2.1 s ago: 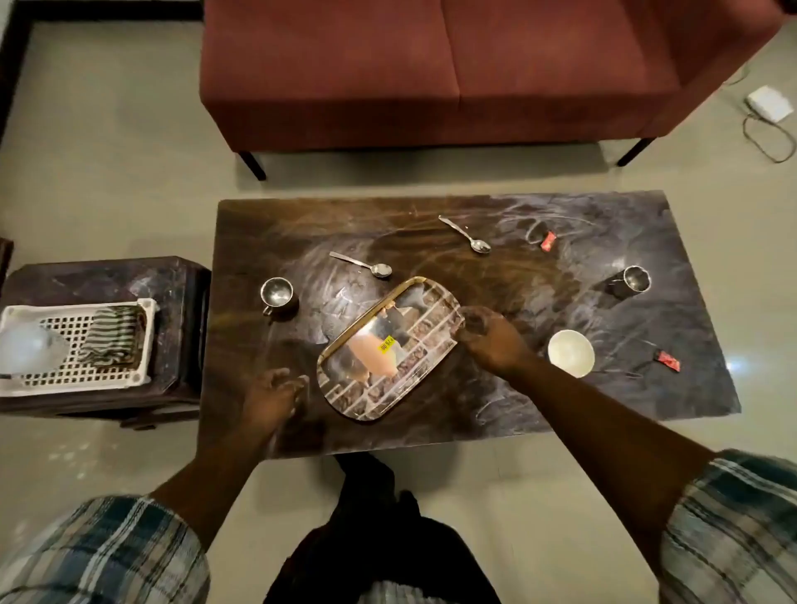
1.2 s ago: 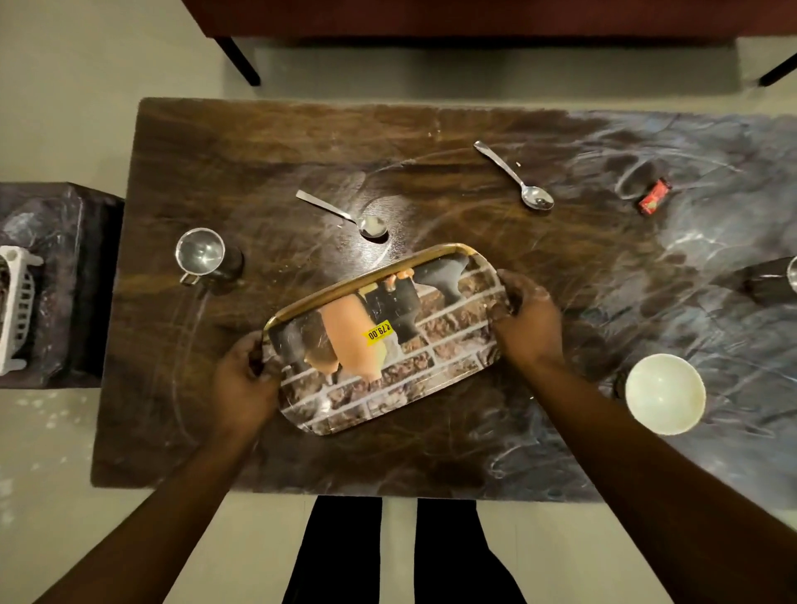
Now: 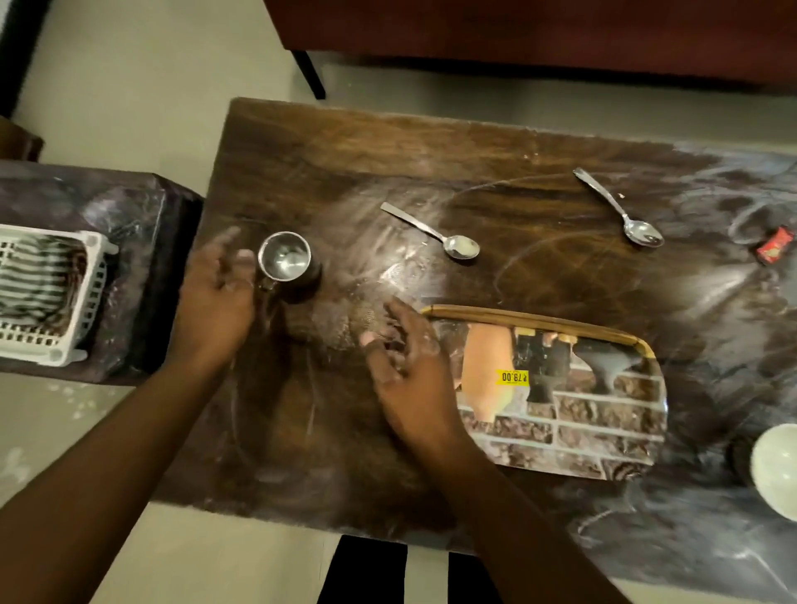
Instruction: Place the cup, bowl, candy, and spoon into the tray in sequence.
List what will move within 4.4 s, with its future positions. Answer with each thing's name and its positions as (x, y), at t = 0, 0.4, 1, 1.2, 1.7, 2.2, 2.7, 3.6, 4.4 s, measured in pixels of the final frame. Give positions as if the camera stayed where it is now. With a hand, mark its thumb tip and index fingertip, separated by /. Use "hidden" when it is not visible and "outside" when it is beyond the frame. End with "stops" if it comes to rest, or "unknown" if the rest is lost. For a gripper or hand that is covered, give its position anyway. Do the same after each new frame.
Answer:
small steel cup: (286, 259) (292, 260) (478, 335) (473, 337) (464, 338) stops
small steel cup: outside outside outside outside outside outside outside outside (525, 346)
left hand: (251, 254)/(241, 232) (275, 266)/(286, 251) (452, 337)/(449, 324) (448, 339)/(445, 329) (440, 340)/(436, 334) (600, 314)/(604, 281) outside outside/(768, 307) (511, 359)/(503, 348)
right hand: (364, 329)/(380, 289) (302, 270)/(327, 248) (499, 332)/(498, 311) (496, 330)/(495, 311) (486, 331)/(484, 313) (662, 336)/(654, 320) outside outside (557, 337)/(549, 328)

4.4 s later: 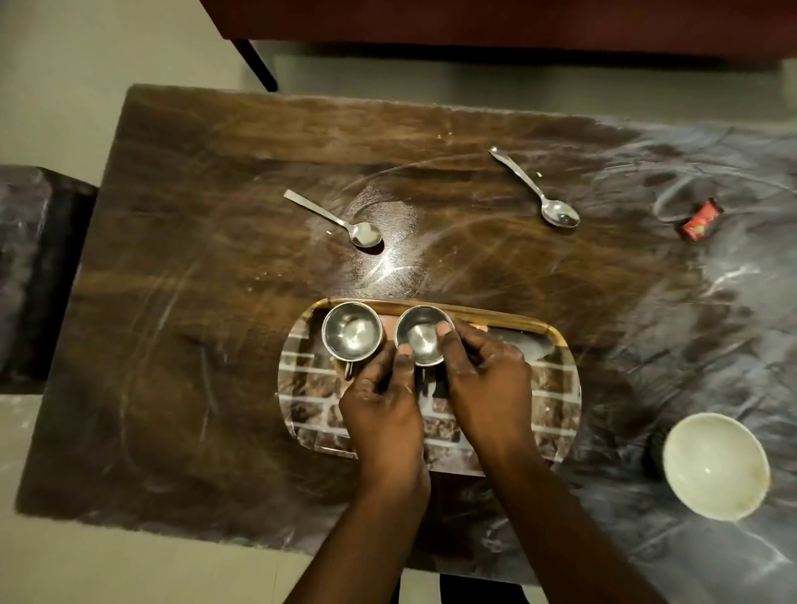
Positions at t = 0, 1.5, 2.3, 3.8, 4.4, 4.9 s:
white bowl: (715, 467) (698, 460) (384, 435) (375, 422) stops
red wrapped candy: outside outside outside outside outside (710, 431)
left hand: (405, 351)/(402, 340) (663, 443)/(644, 409) (338, 429)/(344, 412) outside outside (692, 434)/(704, 433)
right hand: (449, 326)/(449, 316) (745, 473)/(732, 463) (426, 433)/(422, 415) outside outside (716, 443)/(717, 445)

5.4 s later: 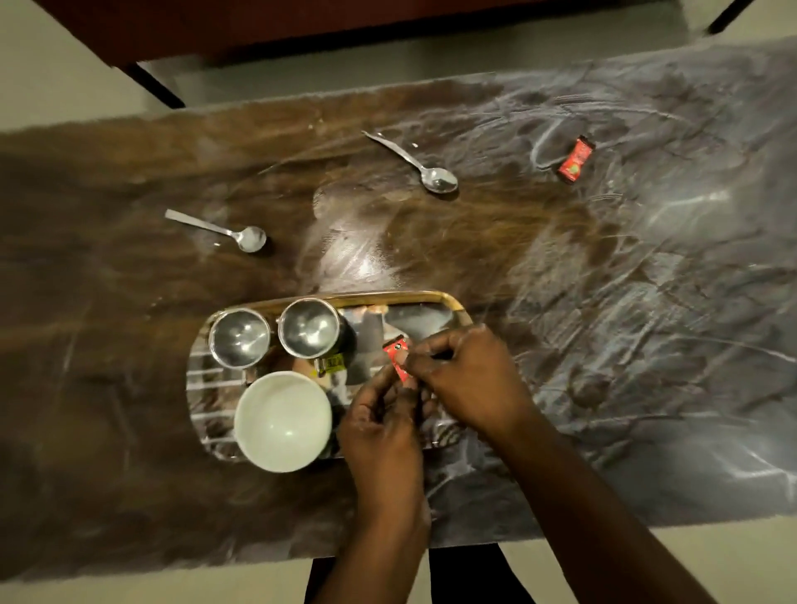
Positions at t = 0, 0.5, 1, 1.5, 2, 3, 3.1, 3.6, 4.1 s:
red wrapped candy: (400, 359) (385, 333) stops
red wrapped candy: (575, 158) (575, 158) (575, 158) (566, 156) (423, 317) (420, 330) stops
steel spoon: (413, 162) (413, 162) (413, 162) (413, 162) (413, 162) (413, 162) (413, 160) (425, 218) (413, 389)
left hand: (408, 381)/(400, 359) (399, 373)/(392, 364) (428, 360)/(425, 344) (440, 342)/(441, 328) (411, 357)/(408, 349) (404, 357)/(407, 344) (402, 351)/(406, 338) (407, 344)/(411, 338) (405, 393)/(416, 392)
right hand: (400, 351)/(403, 366) (392, 324)/(396, 331) (505, 231)/(511, 232) (557, 163)/(585, 149) (429, 331)/(435, 320) (442, 190)/(454, 196) (437, 179)/(453, 187) (484, 249)/(489, 244) (473, 385)/(475, 384)

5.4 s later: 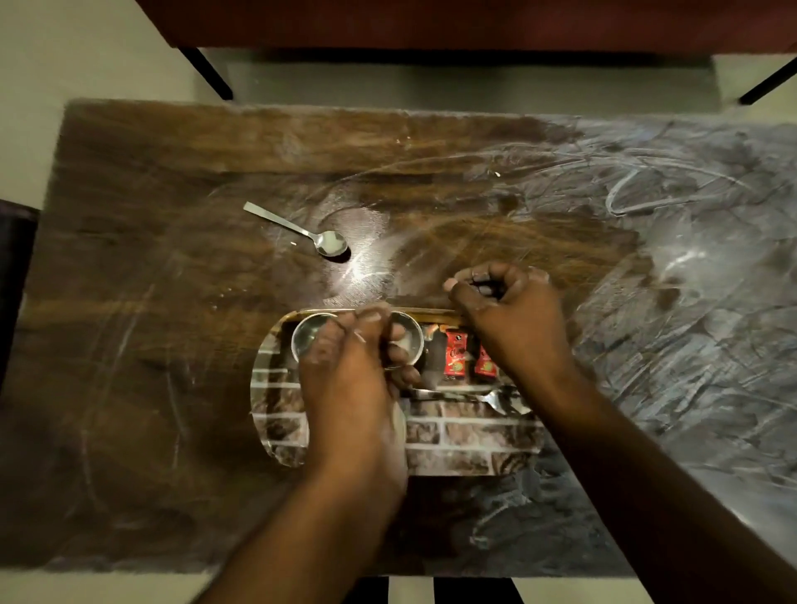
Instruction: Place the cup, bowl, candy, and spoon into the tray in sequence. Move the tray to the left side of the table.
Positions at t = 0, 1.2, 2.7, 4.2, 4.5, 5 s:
patterned serving tray: (406, 392) (406, 392) (406, 392) (110, 460) outside outside
steel spoon with flat handle: (299, 229) (450, 334) (146, 231) stops
left hand: (369, 311)/(376, 303) (416, 340)/(425, 345) (428, 477)/(428, 480) outside outside outside
right hand: (446, 279)/(450, 281) (534, 363)/(535, 357) (554, 418)/(558, 406) (359, 289)/(343, 294) (41, 119)/(24, 134) outside/(1, 90)

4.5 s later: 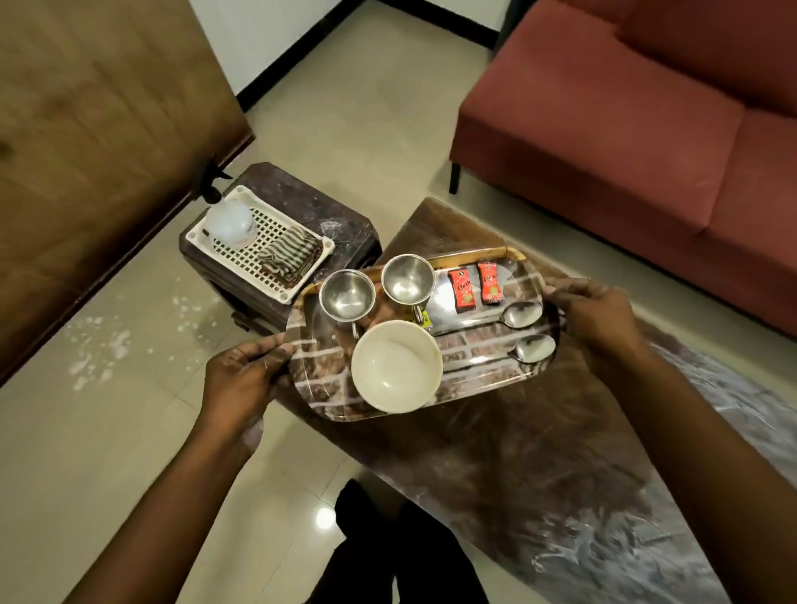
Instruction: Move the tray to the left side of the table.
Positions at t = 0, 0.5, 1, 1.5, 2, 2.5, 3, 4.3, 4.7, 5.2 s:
patterned serving tray: (423, 334) (407, 299) (399, 304) (403, 311) stops
left hand: (288, 352)/(293, 339) (325, 374)/(324, 364) (342, 378)/(340, 371) (346, 379)/(347, 374) (346, 383)/(347, 373) (320, 393)/(326, 383) (189, 396)/(194, 393) (213, 207)/(212, 158) (223, 198)/(237, 176) (219, 204)/(231, 180)
right hand: (545, 290)/(540, 294) (469, 223)/(465, 223) (440, 237)/(436, 236) (442, 246)/(442, 246) (441, 249)/(442, 249) (436, 259)/(430, 255) (365, 359)/(347, 348) (279, 258)/(285, 224) (282, 250)/(294, 235) (288, 245)/(313, 233)

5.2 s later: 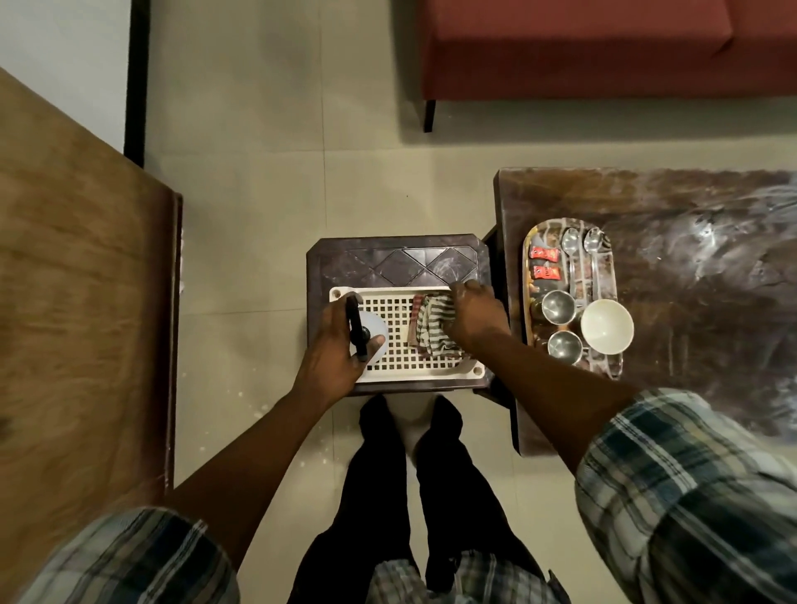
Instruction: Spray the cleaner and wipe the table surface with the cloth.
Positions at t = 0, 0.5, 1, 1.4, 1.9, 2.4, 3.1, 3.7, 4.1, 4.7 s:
white spray bottle with black trigger: (364, 335) (364, 339) (377, 340) (527, 343) outside outside outside outside outside outside
striped cloth: (437, 324) (437, 322) (448, 312) (634, 338) outside outside outside outside outside outside
left hand: (381, 338)/(355, 299) (382, 339)/(359, 304) (402, 315)/(382, 295) (635, 299)/(581, 292) outside outside outside outside outside outside
right hand: (450, 322)/(457, 292) (458, 323)/(463, 301) (452, 307)/(461, 295) (674, 340)/(650, 327) outside outside outside outside outside outside

